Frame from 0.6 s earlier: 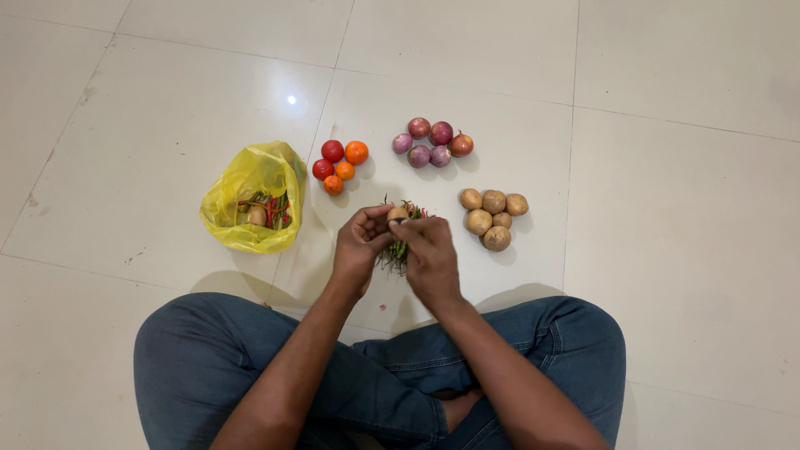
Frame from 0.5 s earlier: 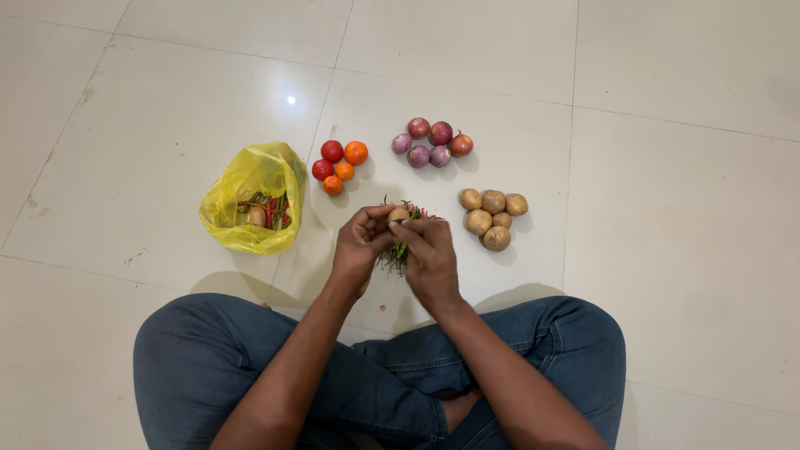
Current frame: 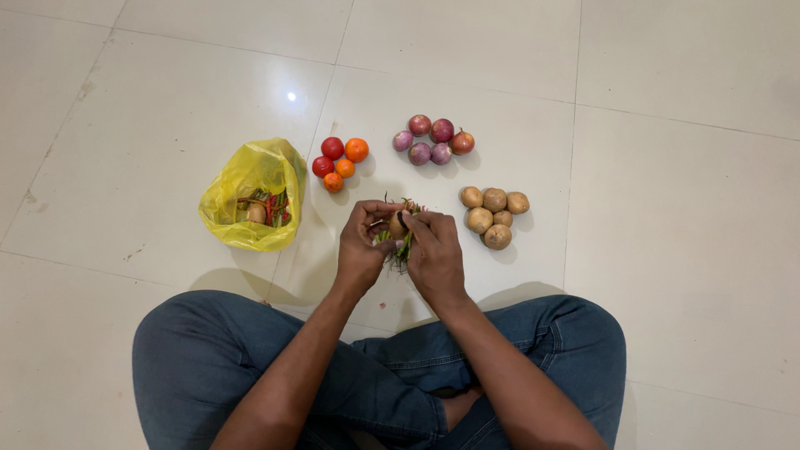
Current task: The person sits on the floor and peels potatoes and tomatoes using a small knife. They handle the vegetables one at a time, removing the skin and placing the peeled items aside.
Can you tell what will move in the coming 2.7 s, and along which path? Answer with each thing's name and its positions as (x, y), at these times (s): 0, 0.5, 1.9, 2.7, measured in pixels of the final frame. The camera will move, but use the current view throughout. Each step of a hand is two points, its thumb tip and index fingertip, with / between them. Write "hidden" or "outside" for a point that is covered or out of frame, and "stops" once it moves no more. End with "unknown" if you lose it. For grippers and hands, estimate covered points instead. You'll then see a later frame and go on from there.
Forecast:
small brown potato: (399, 225) (396, 217) (417, 225) (407, 242)
left hand: (403, 242)/(391, 208) (389, 231)/(385, 200) (417, 284)/(409, 252) outside
right hand: (420, 235)/(407, 215) (403, 252)/(390, 235) (408, 237)/(416, 200) (401, 254)/(398, 229)

